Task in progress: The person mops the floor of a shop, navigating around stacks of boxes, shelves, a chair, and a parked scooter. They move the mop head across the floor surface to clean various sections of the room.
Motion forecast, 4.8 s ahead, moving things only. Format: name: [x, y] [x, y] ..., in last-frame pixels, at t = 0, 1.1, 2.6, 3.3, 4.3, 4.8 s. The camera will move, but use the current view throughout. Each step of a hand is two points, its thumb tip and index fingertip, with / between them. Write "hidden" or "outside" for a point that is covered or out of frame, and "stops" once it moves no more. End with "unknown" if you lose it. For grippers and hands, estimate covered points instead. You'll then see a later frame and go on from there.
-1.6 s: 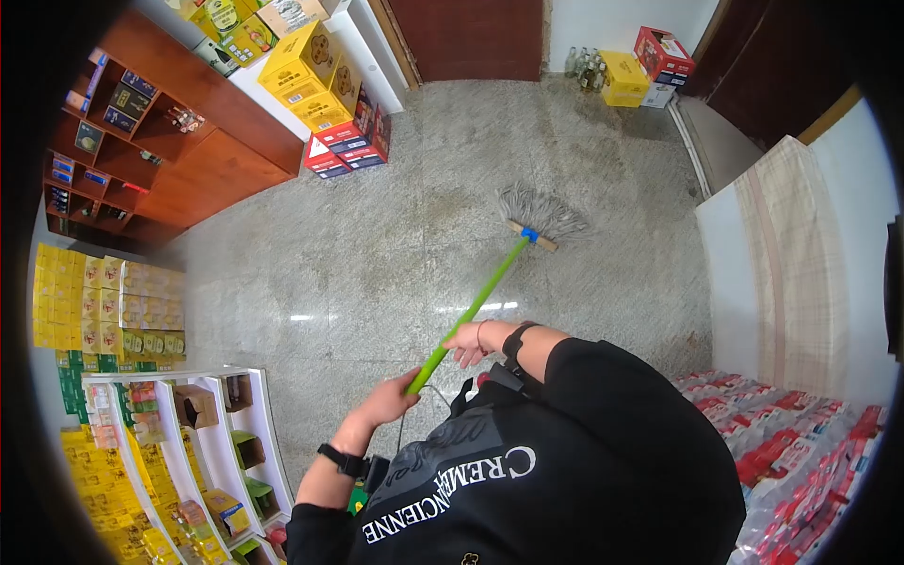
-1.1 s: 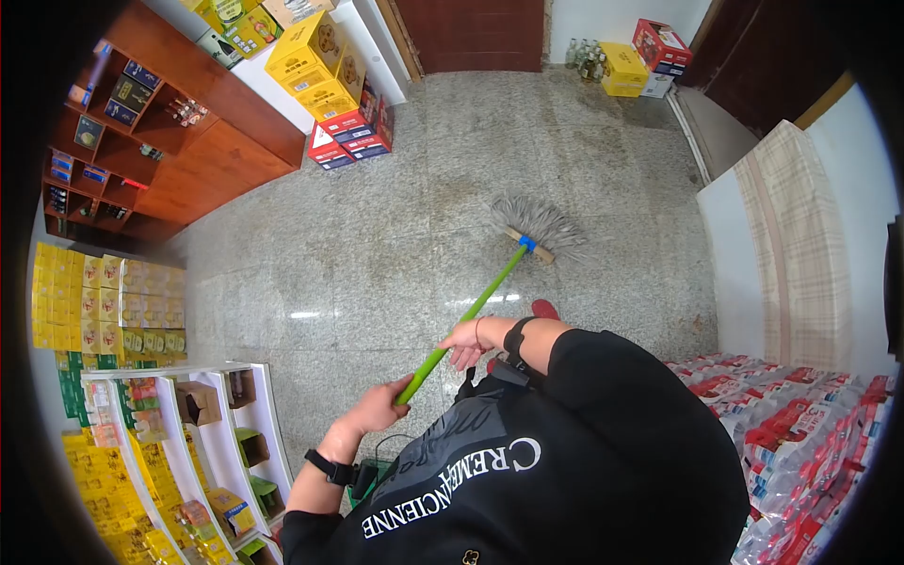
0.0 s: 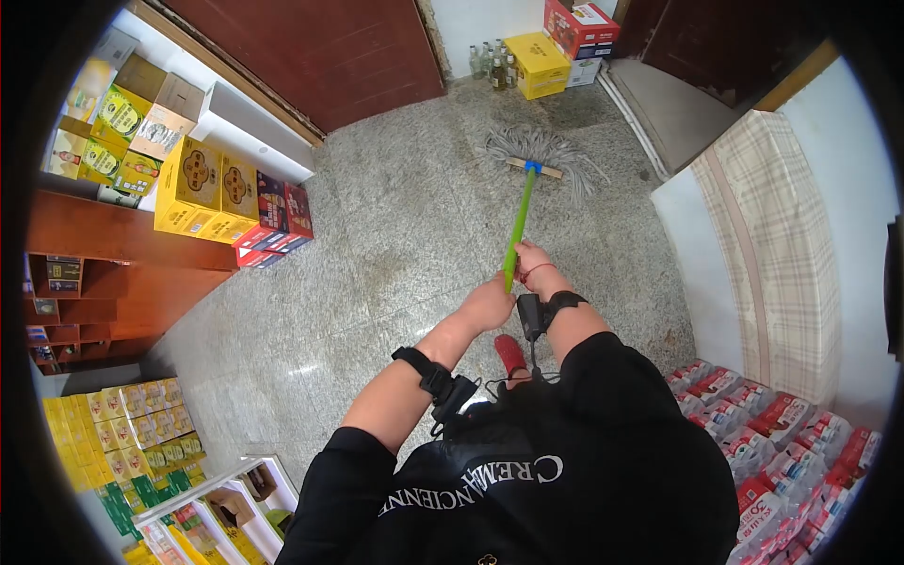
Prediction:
string mop with green handle: [525, 201] [437, 359] [573, 150] [398, 322] [366, 147] [341, 193]
left hand: [508, 295]/[505, 278] [381, 479]/[378, 450] [522, 237]/[521, 216] [379, 471]/[370, 445] [341, 230]/[342, 215] [308, 308]/[308, 290]
right hand: [515, 245]/[511, 243] [424, 382]/[424, 391] [538, 205]/[534, 206] [393, 392]/[403, 393] [368, 197]/[372, 203] [340, 262]/[346, 267]

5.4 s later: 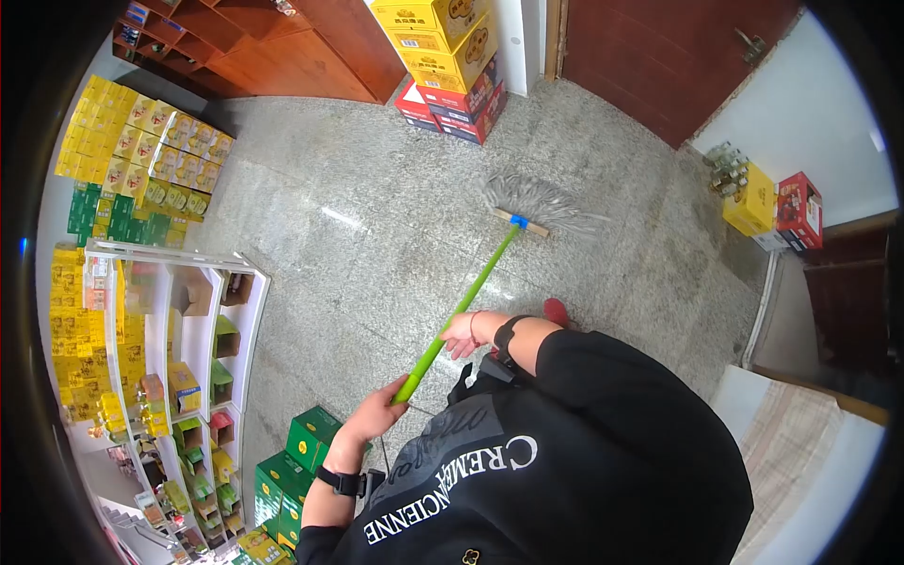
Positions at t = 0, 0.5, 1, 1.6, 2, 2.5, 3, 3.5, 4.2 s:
string mop with green handle: [494, 260] [511, 187] [533, 104] [466, 188] [377, 286] [346, 252] [316, 177] [296, 210] [318, 236]
left hand: [408, 406]/[407, 378] [432, 298]/[434, 273] [493, 161]/[494, 152] [379, 293]/[386, 269] [306, 413]/[310, 389] [290, 367]/[293, 349] [284, 258]/[288, 249] [297, 272]/[309, 266] [381, 245]/[384, 254]
right hand: [441, 335]/[445, 339] [465, 246]/[467, 258] [507, 146]/[507, 153] [425, 247]/[430, 257] [345, 354]/[358, 358] [323, 313]/[337, 321] [310, 236]/[320, 239] [320, 258]/[326, 255] [355, 301]/[367, 275]

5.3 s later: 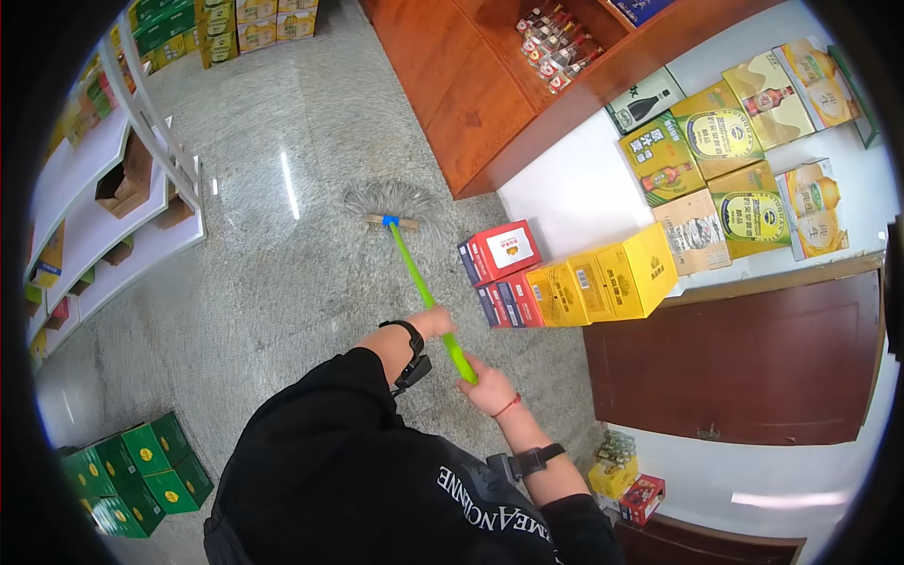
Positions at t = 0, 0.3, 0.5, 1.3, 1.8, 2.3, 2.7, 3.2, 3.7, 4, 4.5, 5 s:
string mop with green handle: [408, 258] [413, 239] [414, 258] [424, 310] [397, 163] [391, 142] [399, 203] [397, 192] [377, 95] [379, 65] [389, 88] [387, 95]
left hand: [457, 332]/[441, 328] [457, 312]/[443, 314] [454, 340]/[442, 339] [475, 383]/[452, 384] [437, 231]/[421, 231] [421, 214]/[410, 214] [456, 283]/[436, 289] [462, 252]/[442, 262] [412, 150]/[402, 158] [407, 104]/[399, 112] [430, 141]/[421, 150] [434, 145]/[419, 154]
right hand: [460, 386]/[468, 355] [458, 363]/[467, 333] [460, 398]/[468, 368] [486, 444]/[489, 413] [438, 262]/[444, 236] [419, 226]/[429, 205] [470, 319]/[471, 285] [483, 284]/[481, 256] [418, 152]/[423, 138] [411, 106]/[417, 98] [437, 143]/[440, 129] [437, 148]/[441, 134]

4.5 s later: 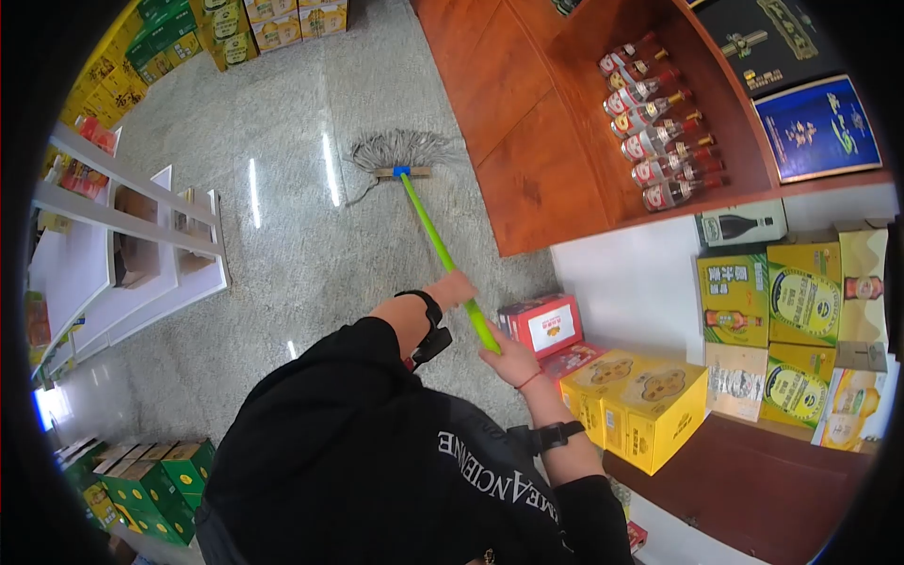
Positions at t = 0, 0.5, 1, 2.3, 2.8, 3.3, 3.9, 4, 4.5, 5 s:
string mop with green handle: [422, 213] [417, 249] [396, 105] [377, 148] [367, 55] [373, 8] [343, 64] [333, 79] [306, 79] [299, 12]
left hand: [476, 291]/[463, 296] [479, 327]/[459, 330] [440, 173]/[427, 183] [441, 221]/[425, 231] [409, 112]/[395, 122] [407, 44]/[395, 54] [382, 126]/[362, 135] [379, 148]/[357, 160] [361, 132]/[351, 150] [330, 43]/[323, 53]
right hand: [482, 353]/[489, 317] [480, 388]/[488, 352] [427, 201]/[437, 176] [446, 264]/[451, 226] [396, 118]/[406, 104] [393, 37]/[405, 33] [356, 134]/[369, 114] [353, 157]/[364, 133] [338, 137]/[351, 118] [310, 36]/[319, 29]

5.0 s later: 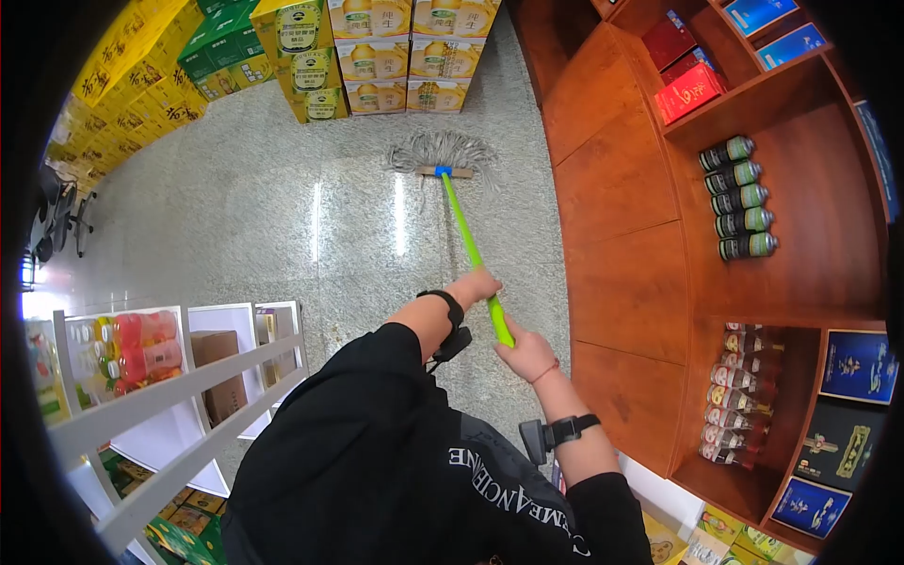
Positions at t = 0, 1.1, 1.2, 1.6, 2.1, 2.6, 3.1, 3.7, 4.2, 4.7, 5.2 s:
string mop with green handle: [458, 212] [417, 360] [409, 355] [353, 251] [305, 155] [352, 208] [354, 222] [238, 138] [245, 139] [275, 147] [228, 99]
left hand: [499, 288]/[485, 292] [499, 420]/[483, 414] [494, 412]/[479, 406] [439, 301]/[431, 313] [374, 195]/[362, 212] [448, 253]/[438, 270] [457, 250]/[450, 269] [294, 153]/[296, 175] [311, 155]/[315, 174] [357, 154]/[361, 175] [281, 103]/[285, 121]
right hand: [500, 348]/[506, 315] [530, 492]/[527, 459] [528, 485]/[524, 451] [467, 377]/[460, 340] [381, 233]/[377, 206] [488, 300]/[471, 269] [509, 285]/[488, 258] [289, 164]/[288, 148] [315, 167]/[312, 150] [377, 149]/[368, 132] [274, 100]/[276, 91]

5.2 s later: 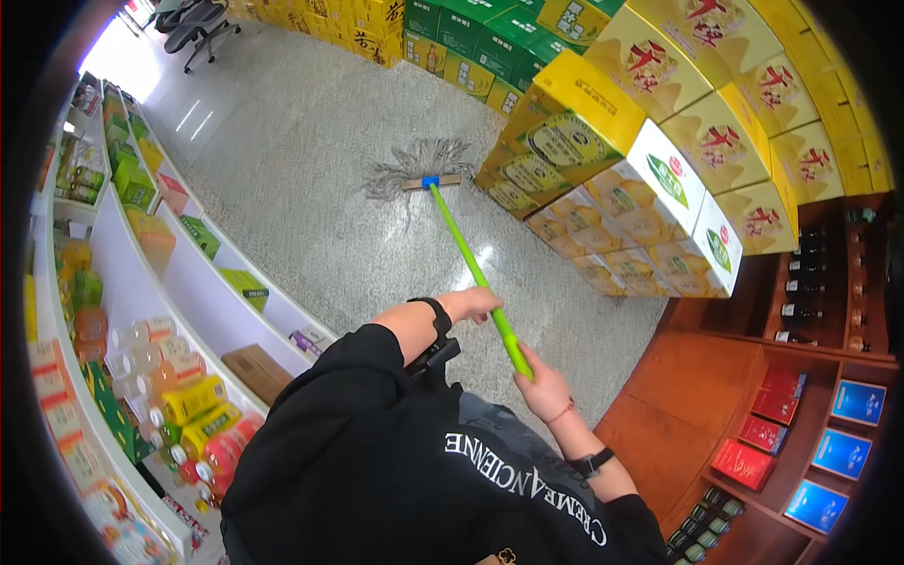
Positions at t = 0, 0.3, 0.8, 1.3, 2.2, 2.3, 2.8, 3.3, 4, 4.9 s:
string mop with green handle: [453, 227] [459, 145] [461, 192] [455, 222] [392, 77] [394, 86] [422, 196] [449, 309] [467, 340] [642, 381]
left hand: [506, 304]/[492, 314] [489, 211]/[477, 222] [512, 281]/[491, 288] [528, 305]/[506, 310] [442, 138]/[427, 152] [447, 154]/[432, 168] [489, 251]/[477, 265] [508, 341]/[489, 344] [508, 365]/[485, 350] [610, 433]/[600, 424]
right hand: [518, 377]/[523, 346] [482, 260]/[497, 233] [514, 346]/[521, 310] [549, 376]/[548, 337] [432, 160]/[439, 139] [440, 180]/[445, 155] [541, 337]/[530, 298] [584, 430]/[573, 393] [558, 442]/[554, 408] [620, 485]/[624, 474]

